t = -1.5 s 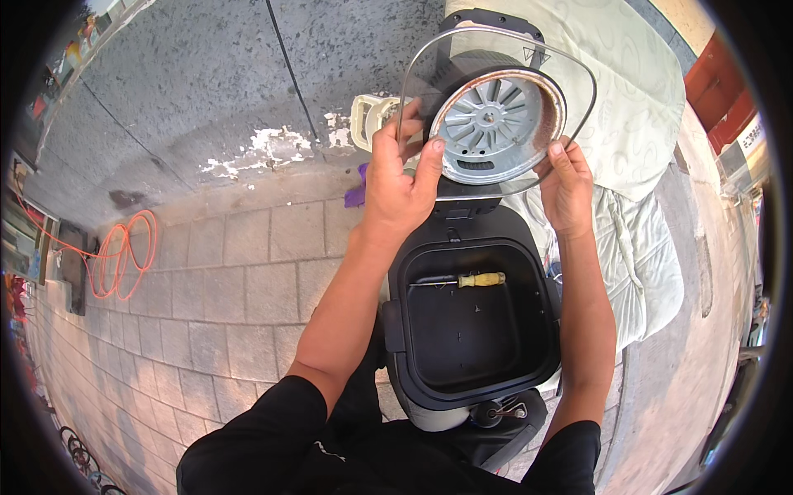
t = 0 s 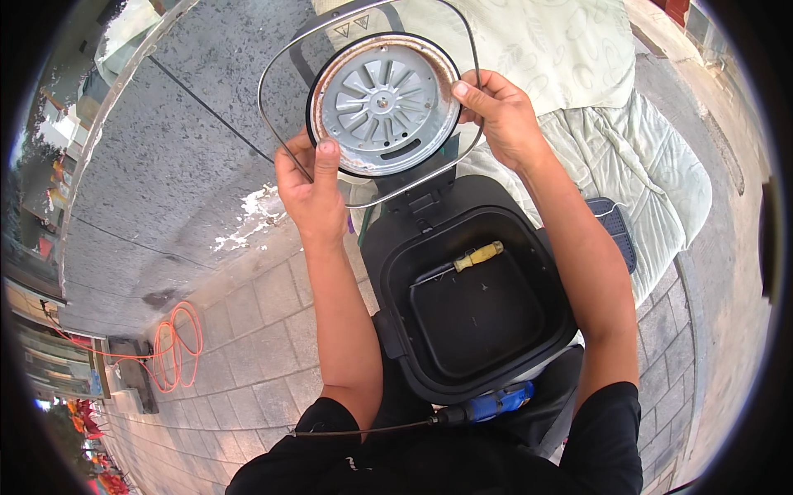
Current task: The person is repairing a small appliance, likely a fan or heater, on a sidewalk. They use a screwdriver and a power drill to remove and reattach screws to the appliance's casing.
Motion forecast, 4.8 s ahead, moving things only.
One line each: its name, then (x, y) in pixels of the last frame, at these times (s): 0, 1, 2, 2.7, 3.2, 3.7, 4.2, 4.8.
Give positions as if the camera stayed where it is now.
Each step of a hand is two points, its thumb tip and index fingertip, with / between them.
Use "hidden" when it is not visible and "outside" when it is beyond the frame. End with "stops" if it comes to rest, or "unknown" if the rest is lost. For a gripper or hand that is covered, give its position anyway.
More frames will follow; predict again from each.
glass air fryer lid with metal fan housing: (382, 103) (379, 104) (381, 104) (381, 103) (402, 132) (421, 161) (392, 101) (386, 104)
blue electric screwdriver: (486, 406) (486, 406) (486, 406) (486, 406) (472, 409) (480, 407) (503, 424) (565, 333)
left hand: (326, 143)/(313, 138) (323, 147)/(312, 140) (319, 142)/(312, 144) (322, 139)/(312, 142) (329, 132)/(318, 128) (336, 121)/(328, 124) (344, 129)/(334, 129) (330, 138)/(322, 137)
right hand: (457, 86)/(456, 88) (456, 86)/(453, 88) (458, 85)/(453, 84) (477, 87)/(485, 75) (501, 425)/(512, 392) (494, 415)/(490, 382) (497, 439)/(507, 404) (552, 385)/(566, 328)

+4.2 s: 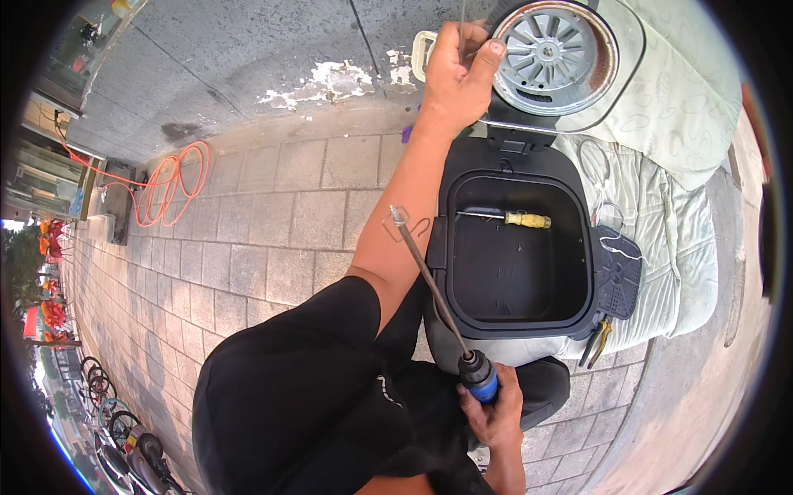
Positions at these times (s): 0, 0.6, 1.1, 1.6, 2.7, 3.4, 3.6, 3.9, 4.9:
glass air fryer lid with metal fan housing: (551, 53) (539, 51) (540, 53) (542, 55) (542, 55) (538, 54) (541, 55) (540, 54) (527, 46)
blue electric screwdriver: (481, 381) (587, 318) (618, 273) (630, 265) (665, 262) (661, 276) (630, 324) (588, 361) (589, 328)
left hand: (501, 46)/(486, 41) (487, 45)/(473, 41) (488, 45)/(474, 40) (487, 48)/(474, 47) (487, 50)/(476, 45) (486, 46)/(473, 42) (488, 45)/(473, 40) (484, 48)/(469, 40) (470, 51)/(452, 45)
right hand: (463, 394)/(493, 363) (557, 359)/(581, 318) (598, 316)/(603, 281) (612, 306)/(615, 270) (642, 327)/(658, 294) (632, 343)/(655, 305) (603, 377)/(628, 336) (561, 398)/(583, 365) (567, 341)/(579, 328)

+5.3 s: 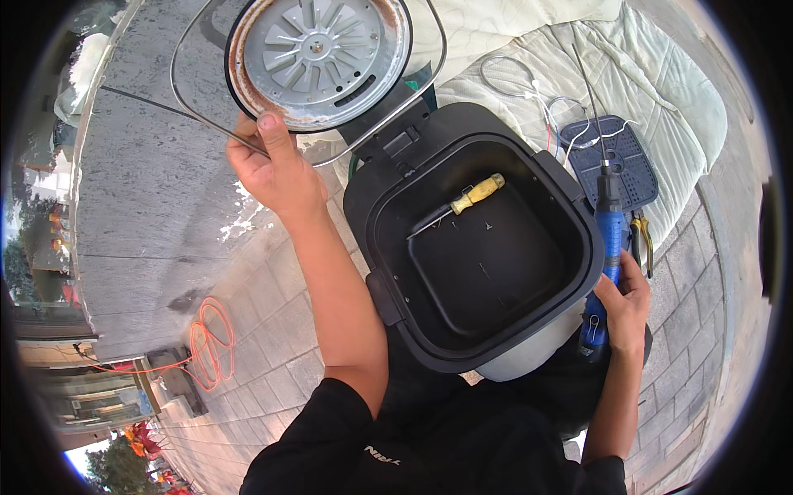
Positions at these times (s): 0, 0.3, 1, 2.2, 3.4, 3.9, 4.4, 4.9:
glass air fryer lid with metal fan housing: (316, 49) (303, 73) (316, 53) stops
blue electric screwdriver: (607, 247) (610, 218) (628, 222) (633, 231) (639, 235) stops
yellow-handled screwdriver: (467, 200) (467, 200) (467, 200) (467, 200) (476, 190) (497, 284) (471, 304) (474, 258)
left hand: (264, 116)/(252, 120) (261, 114)/(249, 121) (300, 125)/(291, 118) (448, 205)/(442, 202) (460, 206)/(453, 199) (461, 283)/(467, 269) (444, 301)/(439, 293) (435, 230)/(427, 227)
right hand: (594, 271)/(601, 244) (601, 249)/(612, 226) (621, 231)/(609, 220) (625, 237)/(615, 227) (635, 236)/(622, 226) (631, 237)/(620, 231) stops

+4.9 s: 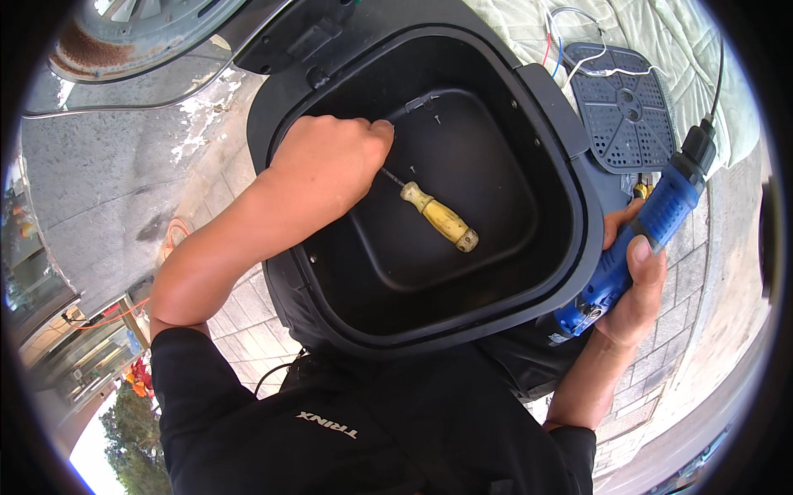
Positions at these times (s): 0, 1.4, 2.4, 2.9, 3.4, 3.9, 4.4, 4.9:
blue electric screwdriver: (654, 223) (655, 228) (450, 408) (436, 416) (428, 422) (426, 425) (449, 421) (449, 412)
left hand: (373, 152)/(362, 148) (415, 117)/(419, 109) (156, 289)/(161, 316) (141, 340)/(145, 372) (147, 364)/(157, 383) (155, 360)/(169, 377) (203, 306)/(195, 266) (195, 294)/(204, 233)
right hand: (645, 242)/(626, 211) (645, 249)/(627, 214) (433, 432)/(444, 396) (421, 436)/(430, 407) (416, 442)/(420, 411) (425, 451)/(416, 417) (442, 446)/(436, 411) (440, 437)/(437, 405)

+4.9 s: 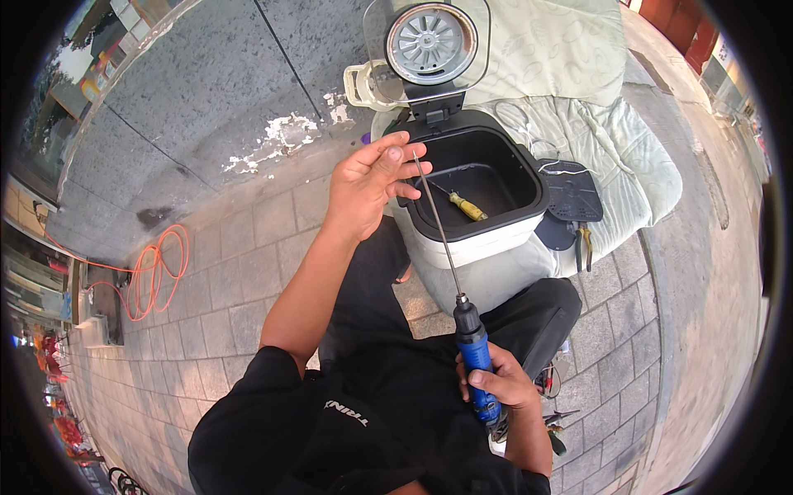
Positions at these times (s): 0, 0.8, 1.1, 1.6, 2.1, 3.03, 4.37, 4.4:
blue electric screwdriver: (475, 354) (468, 354) (466, 353) (466, 353) (465, 353) (477, 336) (493, 215) (494, 215)
left hand: (394, 148)/(407, 136) (375, 143)/(379, 179) (377, 144)/(378, 180) (379, 146)/(376, 184) (379, 148)/(374, 185) (409, 132)/(422, 161) (437, 81)/(432, 92) (437, 80)/(432, 92)
right hand: (469, 380)/(459, 361) (460, 376)/(455, 356) (457, 377)/(453, 356) (455, 376)/(452, 356) (455, 376)/(452, 355) (461, 357)/(469, 340) (481, 227)/(487, 242) (483, 224)/(488, 241)

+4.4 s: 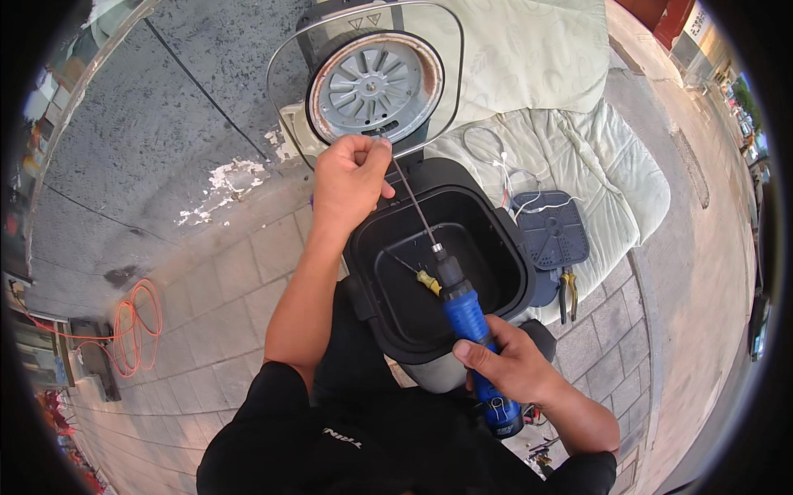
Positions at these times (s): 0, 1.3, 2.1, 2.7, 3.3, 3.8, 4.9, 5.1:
blue electric screwdriver: (470, 324) (473, 282) (481, 282) (481, 282) (568, 329) (571, 322) (561, 323) (558, 323)
left hand: (388, 141)/(383, 153) (377, 131)/(365, 136) (350, 135)/(301, 94) (346, 133)/(310, 94) (379, 210)/(375, 188) (425, 232)/(427, 224) (403, 235)/(404, 229) (399, 232)/(400, 228)
right hand: (456, 349)/(463, 347) (468, 299)/(477, 313) (469, 314)/(480, 311) (470, 317)/(481, 311) (560, 366)/(537, 324) (569, 351)/(545, 320) (560, 349)/(534, 320) (557, 347)/(533, 321)

